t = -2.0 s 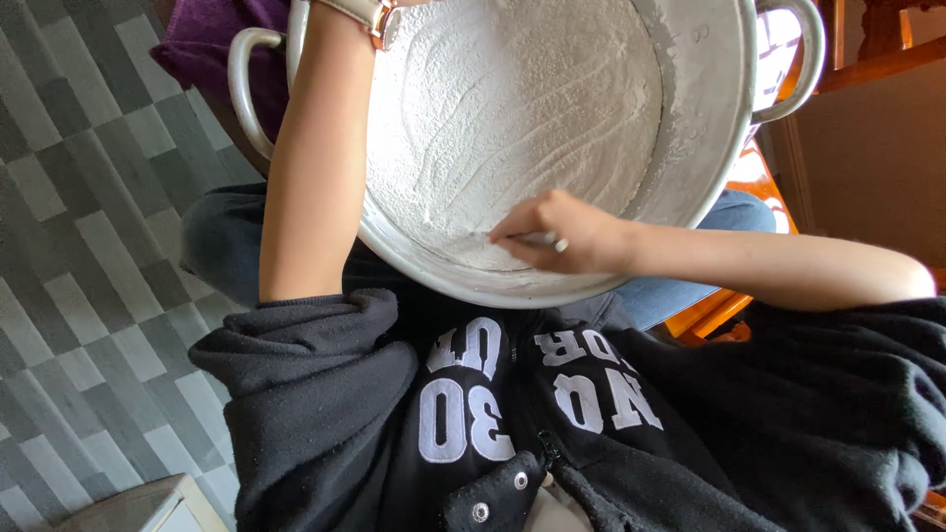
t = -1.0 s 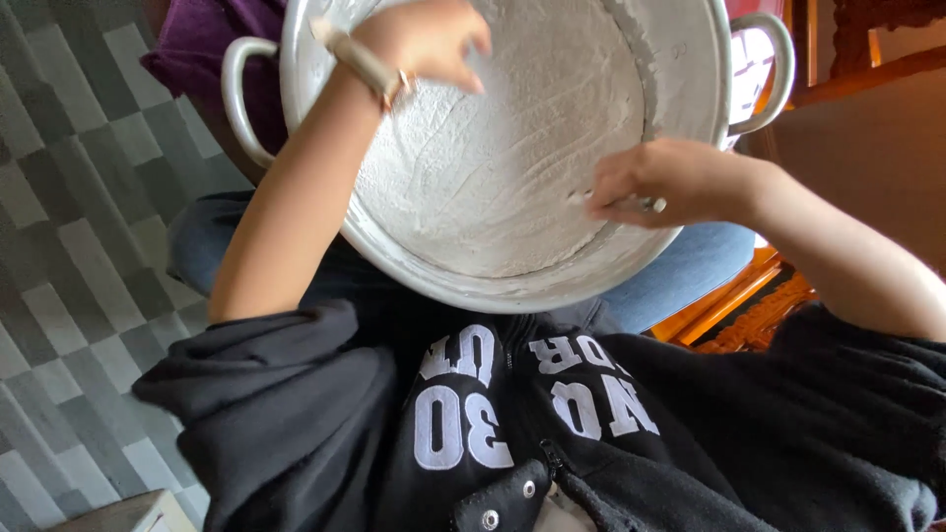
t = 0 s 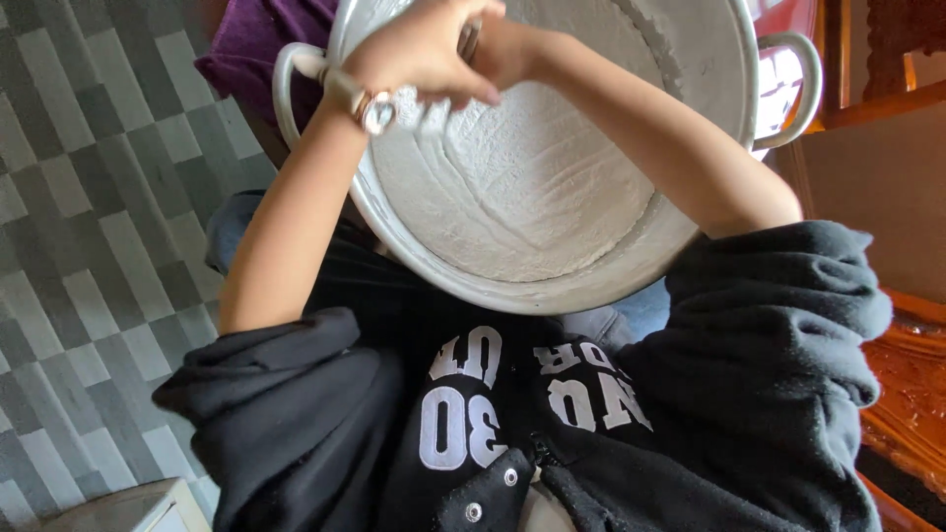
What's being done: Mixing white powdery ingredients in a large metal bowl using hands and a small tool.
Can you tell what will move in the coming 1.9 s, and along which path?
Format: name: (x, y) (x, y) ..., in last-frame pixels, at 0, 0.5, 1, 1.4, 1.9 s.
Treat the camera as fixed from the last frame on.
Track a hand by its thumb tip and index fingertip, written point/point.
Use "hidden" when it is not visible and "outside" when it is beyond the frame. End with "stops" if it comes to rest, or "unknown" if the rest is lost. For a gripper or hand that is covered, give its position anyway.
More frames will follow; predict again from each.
pair of metal chopsticks: (461, 59) outside (484, 92) (515, 169) (575, 186)
left hand: (497, 108)/(492, 32) (476, 30)/outside (467, 78)/(477, 83) (506, 181)/(507, 171) (584, 216)/(569, 207)

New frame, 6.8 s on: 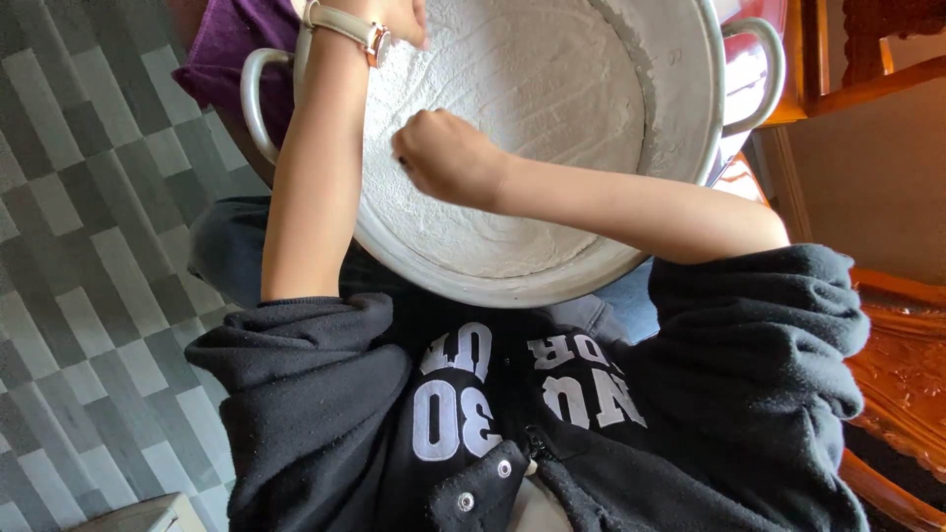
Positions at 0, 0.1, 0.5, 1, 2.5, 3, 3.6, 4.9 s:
pair of metal chopsticks: (402, 157) (396, 165) (411, 162) (509, 222) outside (455, 43) (469, 130) (502, 144)
right hand: (418, 148)/(428, 170) (404, 158)/(421, 176) (384, 176)/(394, 177) (491, 244)/(525, 237) (457, 2)/(445, 0) (454, 48)/(440, 54) (461, 145)/(454, 153) (502, 177)/(493, 180)

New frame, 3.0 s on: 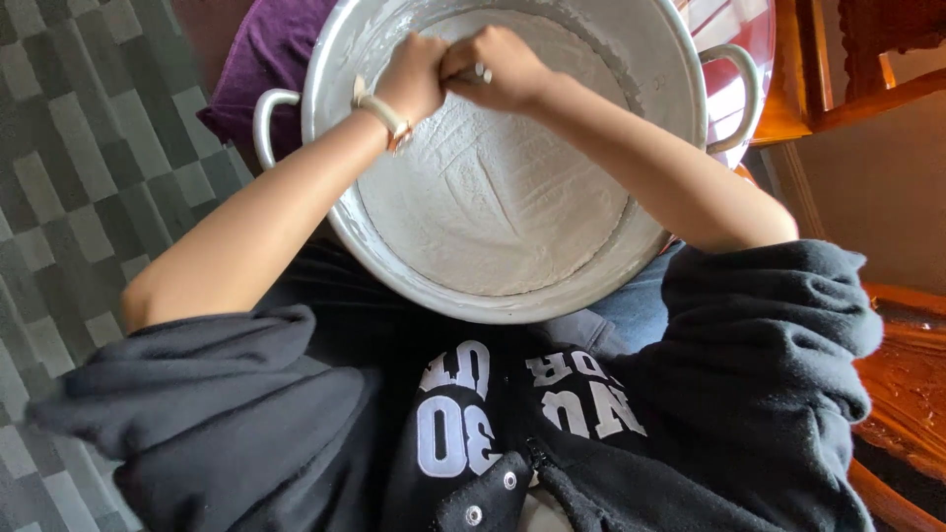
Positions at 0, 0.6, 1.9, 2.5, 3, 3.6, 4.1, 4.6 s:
pair of metal chopsticks: (455, 77) (470, 156) (501, 168) (524, 154) (496, 87) (480, 72) (482, 92) (502, 113)
left hand: (432, 69)/(443, 86) (449, 167)/(453, 173) (498, 203)/(497, 203) (537, 194)/(551, 179) (477, 110)/(486, 111) (452, 68)/(449, 79) (457, 118)/(451, 116) (493, 163)/(505, 149)
right hand: (454, 82)/(441, 88) (462, 171)/(455, 179) (501, 199)/(492, 203) (528, 183)/(531, 187) (488, 112)/(475, 110) (474, 79)/(465, 82) (474, 114)/(468, 113) (493, 142)/(486, 144)

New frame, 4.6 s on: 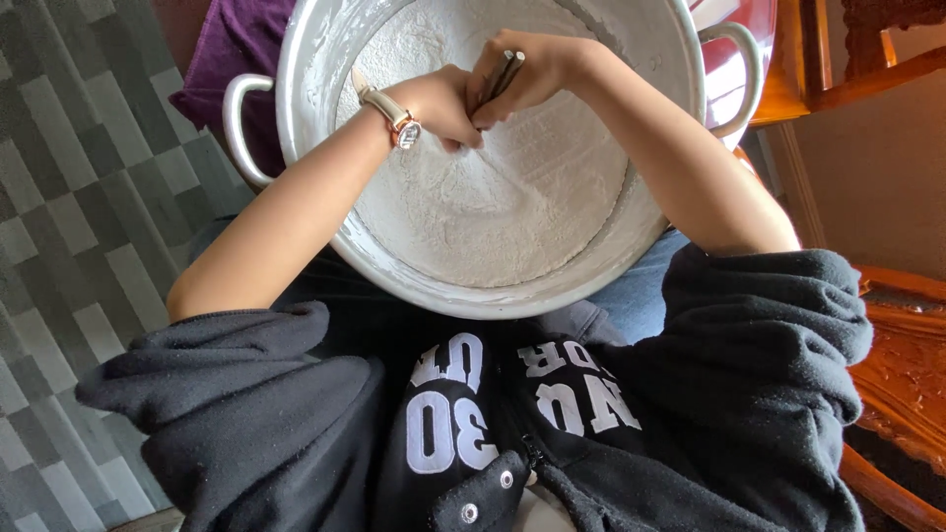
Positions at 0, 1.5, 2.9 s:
pair of metal chopsticks: (491, 92) (456, 71) (501, 156)
left hand: (482, 146)/(494, 130) (419, 71)/(418, 75) (493, 189)/(515, 173)
right hand: (481, 123)/(474, 126) (446, 84)/(437, 89) (497, 182)/(491, 179)

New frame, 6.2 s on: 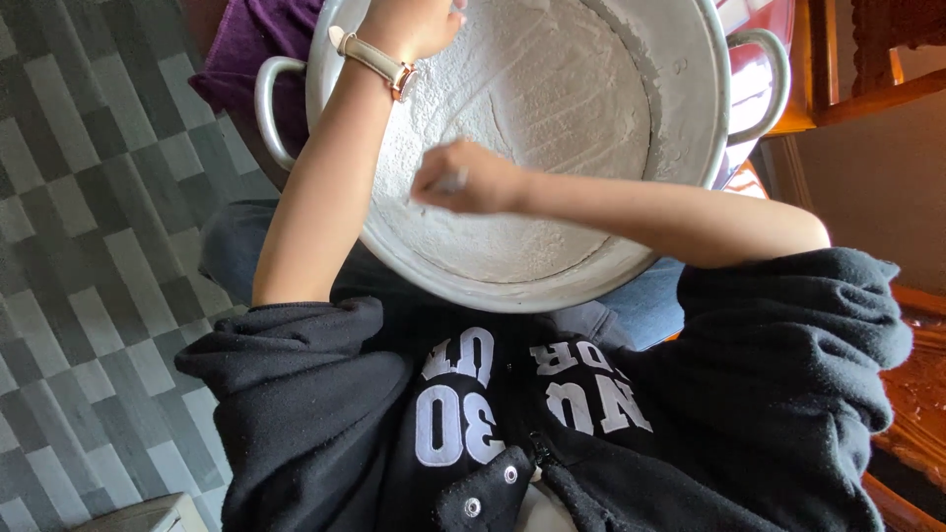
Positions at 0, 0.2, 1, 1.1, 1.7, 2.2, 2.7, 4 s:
pair of metal chopsticks: (438, 186) (464, 128) (628, 22) (619, 52) (492, 166) (456, 246) (478, 231) (556, 175)
right hand: (417, 194)/(415, 198) (450, 115)/(454, 117) (623, 27)/(636, 38) (613, 48)/(611, 67) (509, 155)/(499, 175) (480, 233)/(473, 243) (471, 233)/(466, 238) (550, 163)/(543, 188)

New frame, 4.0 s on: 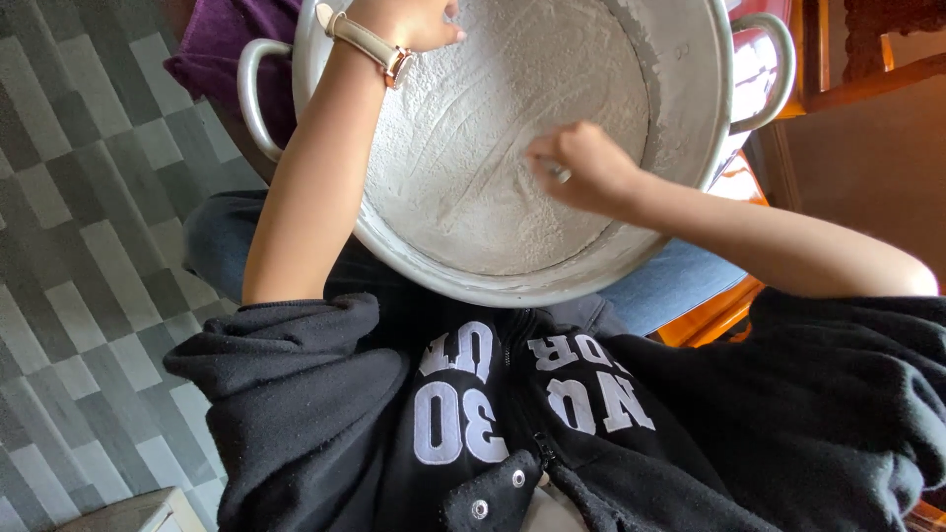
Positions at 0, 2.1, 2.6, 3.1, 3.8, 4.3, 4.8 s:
pair of metal chopsticks: (550, 167) (428, 74) (458, 29) outside (516, 140) (545, 205) (552, 161)
left hand: (463, 34)/(450, 14) (436, 51)/(439, 20) unknown
right hand: (544, 155)/(536, 181) (410, 107)/(405, 101) unknown

